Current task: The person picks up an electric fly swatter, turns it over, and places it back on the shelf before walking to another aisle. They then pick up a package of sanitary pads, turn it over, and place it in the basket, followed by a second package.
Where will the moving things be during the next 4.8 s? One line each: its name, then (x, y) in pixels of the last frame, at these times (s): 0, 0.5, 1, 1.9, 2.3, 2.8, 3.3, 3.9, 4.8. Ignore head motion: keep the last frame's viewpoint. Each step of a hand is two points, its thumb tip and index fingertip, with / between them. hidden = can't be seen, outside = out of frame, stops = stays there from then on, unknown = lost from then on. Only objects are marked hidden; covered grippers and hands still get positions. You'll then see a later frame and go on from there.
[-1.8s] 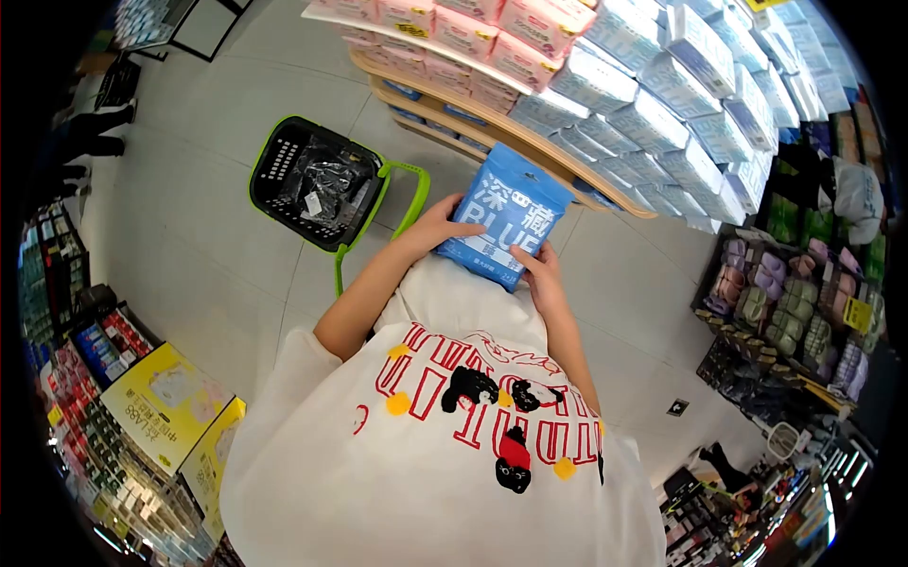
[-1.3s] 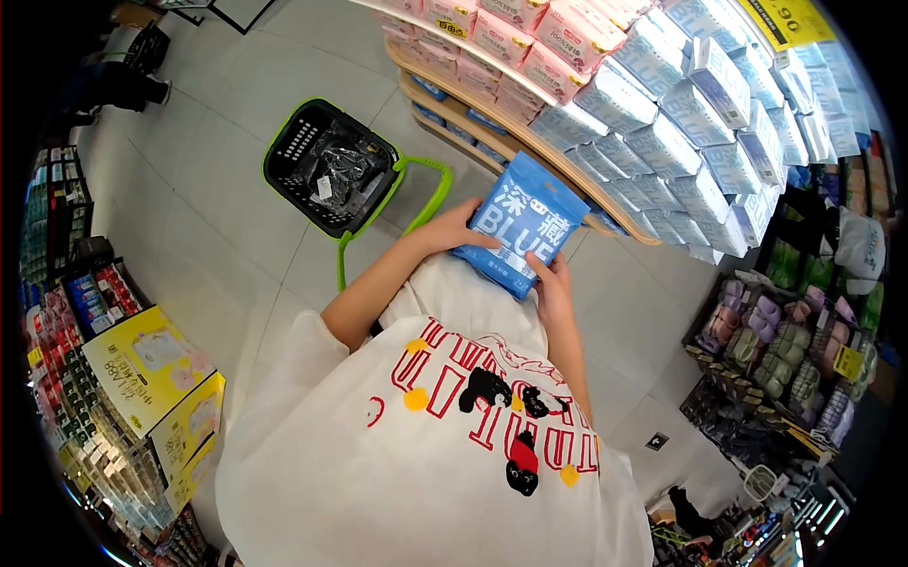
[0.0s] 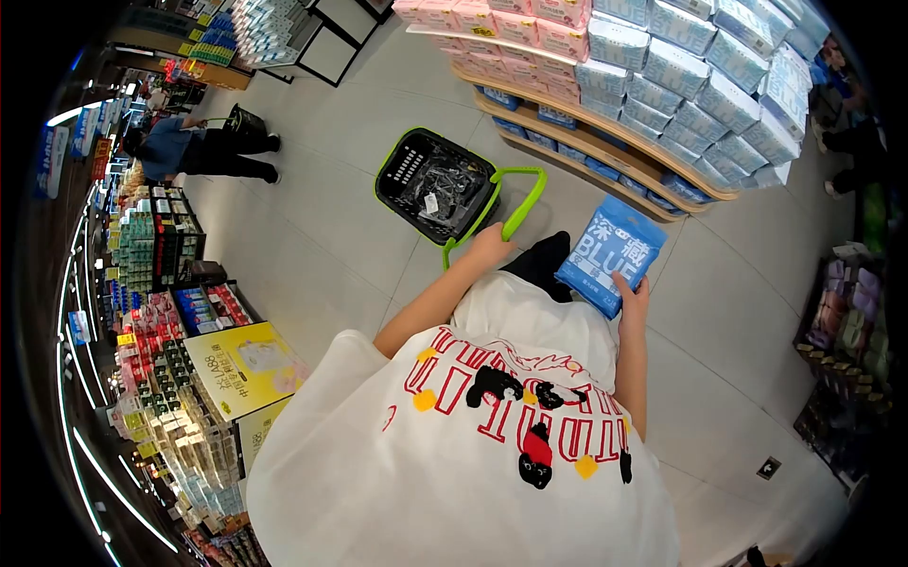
dark blue sanitary pad pouch: (611, 255) (615, 232) (467, 252) (455, 253) (461, 238) (467, 226) stops
black shopping basket with green handle: (437, 187) (448, 208) (423, 213) (407, 164) (410, 156) (383, 153) (423, 236) (506, 274) (458, 128)
left hand: (516, 241)/(502, 234) (514, 284)/(505, 277) (464, 275)/(465, 265) (462, 266)/(456, 271) (468, 270)/(460, 273) (435, 260)/(455, 269) (487, 315)/(489, 307) (538, 296)/(534, 280) (537, 198)/(534, 206)
right hand: (617, 271)/(628, 264) (637, 255)/(632, 243) (481, 259)/(500, 246) (483, 271)/(495, 280) (486, 261)/(492, 266) (465, 251)/(473, 245) (323, 410)/(295, 374) outside (669, 183)/(670, 165)

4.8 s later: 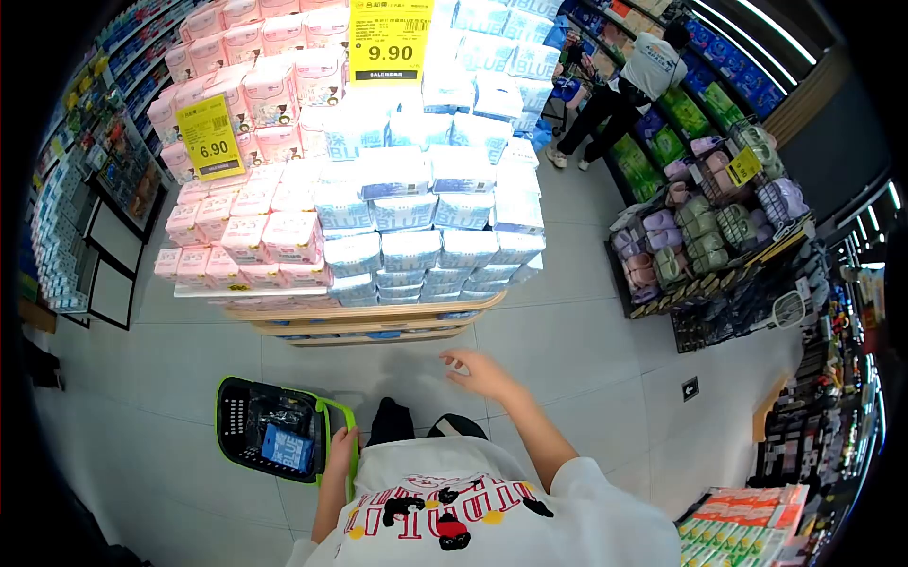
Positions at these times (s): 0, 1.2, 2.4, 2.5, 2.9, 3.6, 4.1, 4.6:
black shopping basket with green handle: (274, 430) (295, 415) (334, 406) stops
white and light blue sanitary pad pack: (463, 169) (459, 169) (504, 202) (506, 202) (485, 238) (475, 249) (465, 251) (462, 249)
left hand: (355, 426)/(357, 433) (363, 390)/(366, 404) (384, 378)/(363, 382) (393, 363)/(373, 347) (473, 264)/(422, 183) (456, 270)/(416, 205) (443, 273)/(408, 207) (436, 281)/(402, 212)
right hand: (448, 373)/(442, 355) (472, 190)/(471, 146) (521, 235)/(542, 167) (526, 236)/(542, 165) (509, 273)/(525, 191) (519, 241)/(501, 192) (508, 243)/(493, 197) (506, 235)/(487, 198)

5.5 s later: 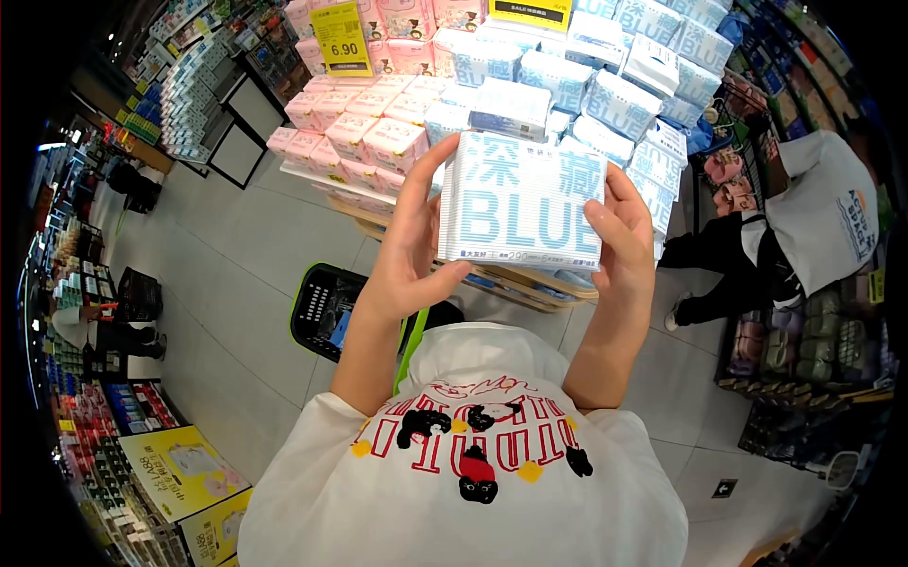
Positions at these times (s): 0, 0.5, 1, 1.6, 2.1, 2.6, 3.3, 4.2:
white and light blue sanitary pad pack: (522, 201) (538, 202) (529, 202) (524, 209) (529, 206) (518, 225) (522, 265) (507, 200)
left hand: (465, 265)/(451, 135) (485, 259)/(472, 134) (494, 253)/(464, 134) (490, 257)/(453, 135) (487, 258)/(448, 140) (467, 258)/(450, 172) (488, 285)/(471, 220) (457, 233)/(426, 153)
right hand: (591, 200)/(582, 153) (604, 203)/(599, 156) (589, 203)/(590, 156) (579, 213)/(584, 158) (576, 220)/(592, 156) (541, 268)/(584, 162) (541, 275)/(568, 232) (559, 235)/(565, 211)

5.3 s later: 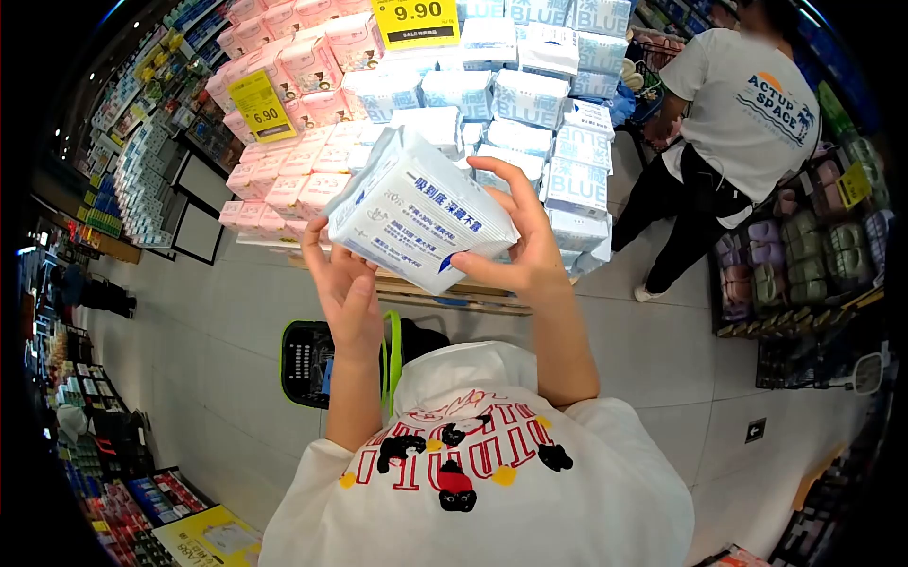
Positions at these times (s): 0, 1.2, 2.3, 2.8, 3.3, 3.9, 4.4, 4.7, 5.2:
white and light blue sanitary pad pack: (421, 211) (439, 225) (434, 239) (432, 238) (437, 236) (441, 235) (443, 235) (447, 235) (452, 236)
left hand: (367, 269)/(320, 209) (392, 261)/(359, 202) (395, 270)/(359, 213) (393, 268)/(358, 212) unknown
right hand: (455, 261)/(475, 159) (478, 234)/(483, 156) (474, 244)/(474, 171) (472, 242)/(468, 173) (477, 239)/(476, 172) (482, 240)/(478, 172) (488, 244)/(480, 167) (493, 245)/(482, 167) (496, 246)/(487, 166)

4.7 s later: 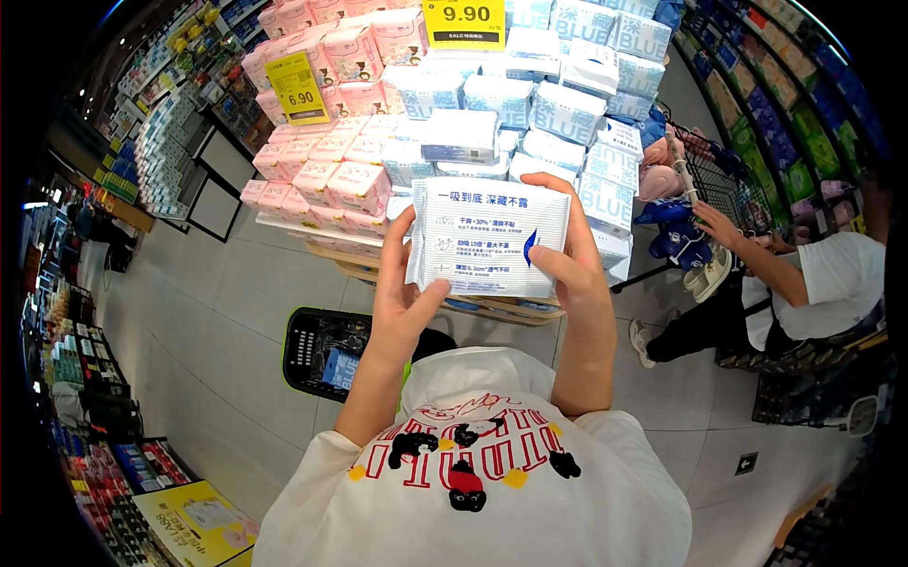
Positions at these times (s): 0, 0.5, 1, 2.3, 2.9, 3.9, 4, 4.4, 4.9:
white and light blue sanitary pad pack: (490, 237) (494, 238) (490, 240) (469, 232) (428, 246) (389, 395) stops
left hand: (445, 279)/(409, 205) (445, 284)/(412, 204) (440, 290)/(411, 207) (450, 269)/(409, 208) (459, 271)/(433, 232) (383, 389)/(388, 385) (382, 389)/(387, 386) (386, 393)/(387, 393) (385, 394)/(382, 392)
right hand: (536, 251)/(529, 174) (539, 252)/(534, 175) (533, 254)/(529, 177) (493, 240)/(503, 189) (455, 257)/(450, 208) (453, 122)/(451, 90) (452, 123)/(453, 95) (457, 156)/(454, 108) (467, 158)/(454, 108)

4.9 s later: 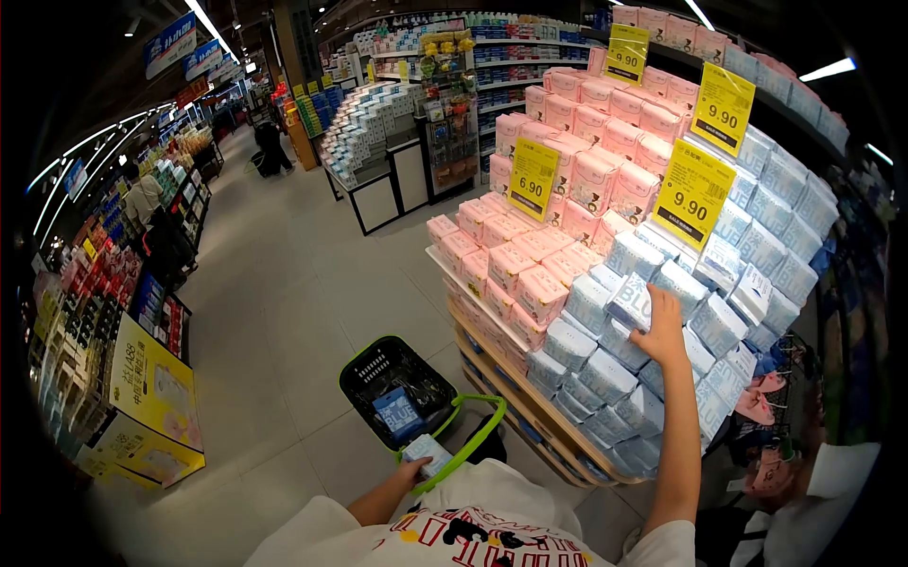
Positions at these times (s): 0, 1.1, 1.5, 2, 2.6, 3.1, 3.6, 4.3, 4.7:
white and light blue sanitary pad pack: (427, 456) (437, 437) (427, 433) (420, 405) hidden hidden (408, 385) (423, 369) (422, 371)
white and light blue sanitary pad pack: (633, 305) (677, 353) (619, 358) (509, 286) (380, 256) (340, 230) (501, 314) (585, 354) (590, 356)
left hand: (430, 455)/(426, 452) (427, 434)/(440, 428) (420, 428)/(433, 424) (417, 400)/(429, 404) (416, 381)/(427, 386) (407, 378)/(417, 383) (406, 381)/(416, 386) (423, 369)/(425, 365) (420, 370)/(424, 370)
right hand: (639, 327)/(653, 283) (675, 388)/(710, 333) (650, 403)/(662, 327) (466, 300)/(433, 238) (346, 237)/(333, 205) (298, 189)/(273, 156) (464, 340)/(460, 263) (542, 376)/(621, 331) (543, 383)/(626, 340)

